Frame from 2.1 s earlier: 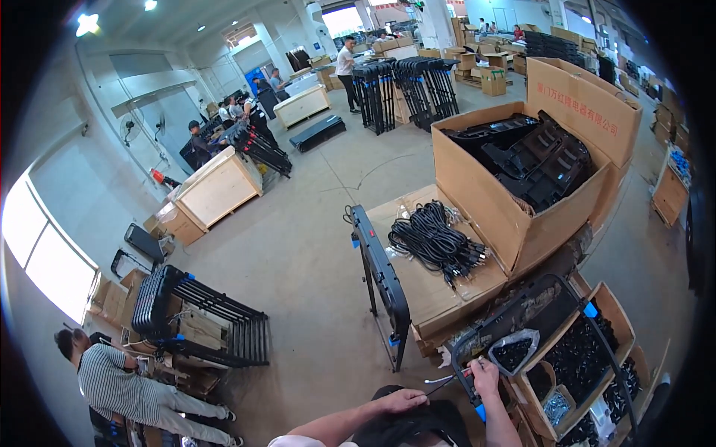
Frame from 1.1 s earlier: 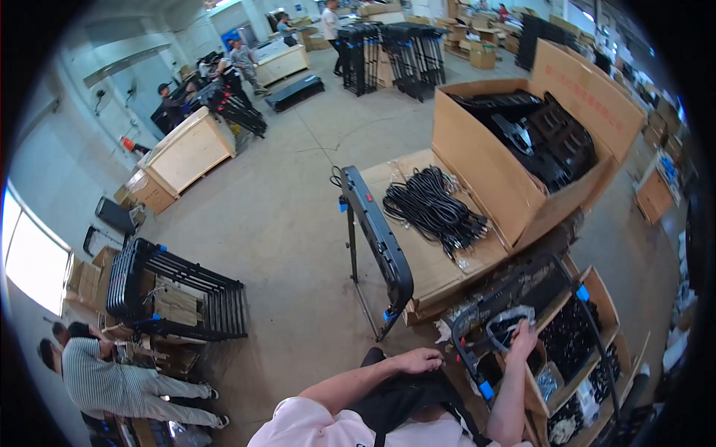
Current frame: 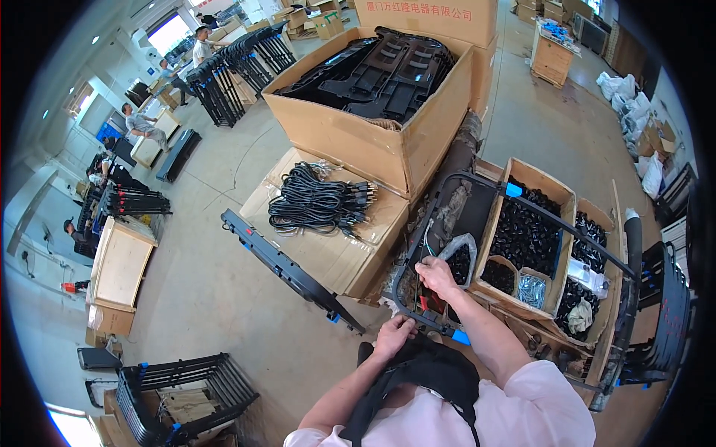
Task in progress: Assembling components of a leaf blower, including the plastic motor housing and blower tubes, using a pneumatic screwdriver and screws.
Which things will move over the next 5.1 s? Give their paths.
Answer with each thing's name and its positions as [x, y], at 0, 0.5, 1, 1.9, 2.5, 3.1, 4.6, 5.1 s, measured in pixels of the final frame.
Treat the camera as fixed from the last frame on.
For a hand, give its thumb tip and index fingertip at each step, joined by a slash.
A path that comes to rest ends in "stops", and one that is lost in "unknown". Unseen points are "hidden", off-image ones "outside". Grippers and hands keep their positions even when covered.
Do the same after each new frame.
black power cord: [417, 293] [421, 296] [420, 288] [427, 288] [428, 287] [430, 284] [410, 312] [408, 321]
left hand: [412, 320]/[415, 324] [413, 321]/[417, 325] [414, 318]/[418, 323] [421, 314]/[425, 316] [425, 313]/[422, 319] [426, 312]/[424, 321] [411, 320]/[415, 316] [409, 327]/[414, 326]
right hand: [417, 265]/[419, 274] [461, 258]/[460, 259] [451, 267]/[453, 260] [461, 294]/[463, 288] [431, 316]/[426, 316] [431, 309]/[428, 312] [410, 314]/[408, 310] [411, 324]/[408, 319]

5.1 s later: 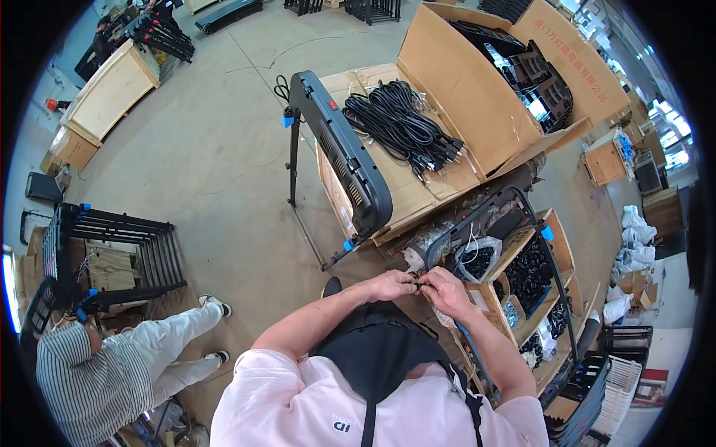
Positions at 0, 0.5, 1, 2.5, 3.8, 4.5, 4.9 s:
black power cord: [420, 284] [421, 283] [417, 294] [405, 290] [411, 284] [405, 285] [401, 280]
red-handled pliers: hidden hidden hidden [416, 323] [417, 315] [420, 307] [416, 304]
left hand: [415, 290]/[415, 291] [414, 286]/[413, 290] [413, 295]/[409, 296] [408, 290]/[406, 297] [421, 282]/[413, 292] [446, 276]/[438, 267] [449, 269]/[437, 264]
right hand: [426, 288]/[426, 283] [422, 290]/[422, 283] [396, 282]/[410, 279] [398, 331]/[418, 314] [383, 323]/[422, 311] [387, 310]/[423, 298] [383, 308]/[421, 299]

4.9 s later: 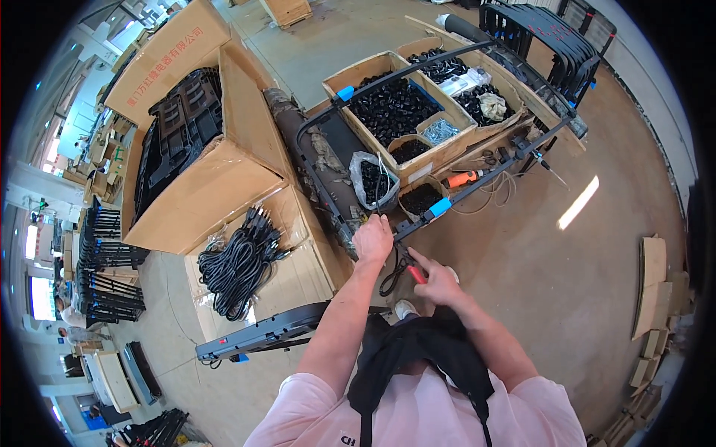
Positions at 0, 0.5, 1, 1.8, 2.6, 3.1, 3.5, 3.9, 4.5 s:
black power cord: [394, 268] [398, 264] [396, 283] hidden hidden hidden hidden hidden hidden
red-handled pliers: [414, 270] [438, 265] [400, 257] [396, 235] stops
black plastic housing cover: [188, 118] [188, 118] [188, 118] [195, 114] [289, 86] [363, 137] [352, 182] [347, 184] [343, 185]
left hand: [385, 218]/[379, 229] [386, 215]/[380, 225] [380, 227]/[374, 234] [201, 139]/[201, 146] [307, 132]/[331, 125] [330, 246]/[332, 237] [355, 236]/[345, 230] [369, 235]/[347, 232] [460, 247]/[463, 251]
right hand: [420, 291]/[415, 249] [448, 284]/[442, 279] [399, 263]/[406, 269] [453, 247]/[452, 246] [365, 94]/[354, 105] [374, 126]/[370, 134] [362, 172]/[365, 174] [361, 179]/[366, 180] [493, 185]/[500, 195]

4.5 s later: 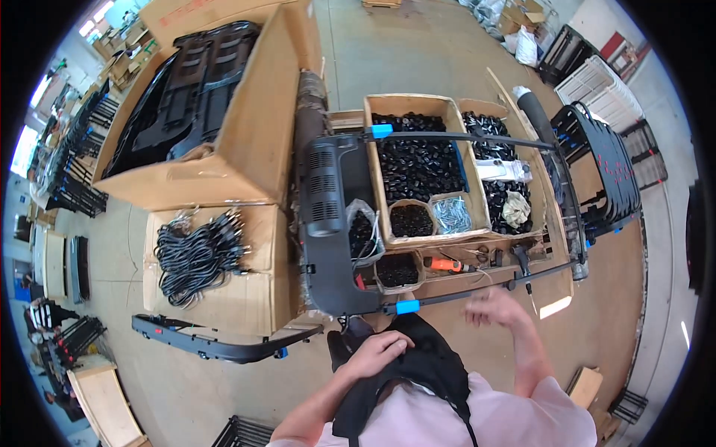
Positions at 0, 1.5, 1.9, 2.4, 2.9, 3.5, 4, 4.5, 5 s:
orange pneumatic screwdriver: [445, 265] hidden hidden hidden [496, 266] [484, 240] [441, 253] [450, 238] [424, 230]
left hand: [405, 346]/[406, 348] [407, 253]/[405, 254] [410, 245]/[416, 247] [401, 243]/[409, 247] [401, 246]/[411, 246] [390, 304]/[397, 306] [372, 284]/[383, 281] [382, 251]/[392, 248] [348, 247]/[363, 242]
right hand: [468, 305]/[468, 316] [468, 295]/[463, 298] [466, 329]/[470, 325] [487, 318]/[488, 309] [499, 281]/[496, 264] [477, 279]/[479, 256] [444, 299]/[437, 271] [437, 269]/[435, 236] [386, 254]/[383, 224]

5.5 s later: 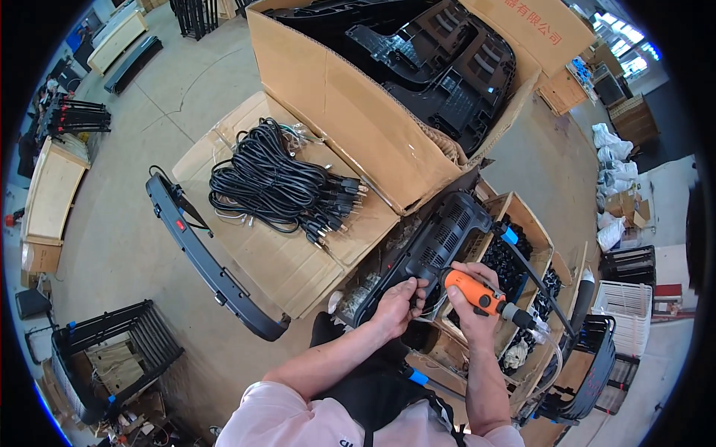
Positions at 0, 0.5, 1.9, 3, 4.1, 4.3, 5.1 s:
orange pneumatic screwdriver: [474, 292] [458, 273] [489, 341] [458, 403] [450, 398] [449, 394] [437, 396]
left hand: [413, 278]/[425, 284] [416, 281]/[427, 284] [421, 301]/[430, 306] [408, 340]/[419, 346] [355, 357]/[365, 360] [369, 347]/[379, 347] [392, 339]/[402, 333]
right hand: [452, 291]/[469, 267] [436, 274]/[450, 252] [468, 345]/[487, 319] [440, 404]/[459, 387] [431, 399]/[447, 380] [429, 396]/[445, 376] [416, 396]/[429, 377]

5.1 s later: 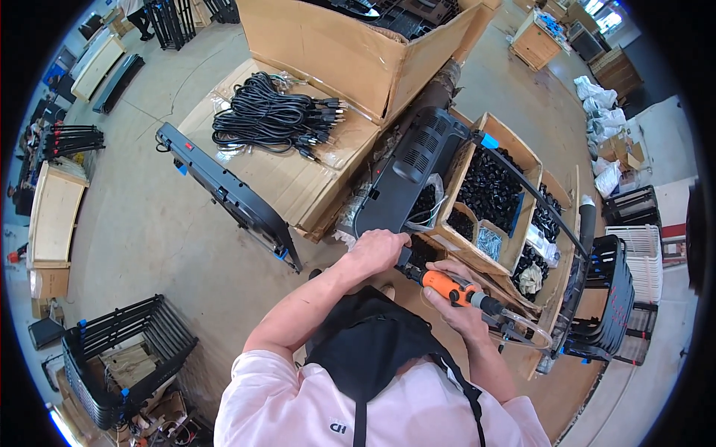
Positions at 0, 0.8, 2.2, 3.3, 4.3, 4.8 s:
orange pneumatic screwdriver: [451, 288] [440, 279] [410, 267] [424, 254] [403, 210] [399, 210]
left hand: [395, 248]/[404, 243] [373, 259]/[381, 264] [377, 272]/[390, 275] [365, 230]/[380, 238] [378, 241]/[391, 245] [370, 237]/[379, 243]
right hand: [429, 292]/[438, 266] [416, 287]/[421, 263] [389, 272]/[392, 248] [400, 261]/[408, 229] [382, 216]/[391, 191] [377, 217]/[381, 200]

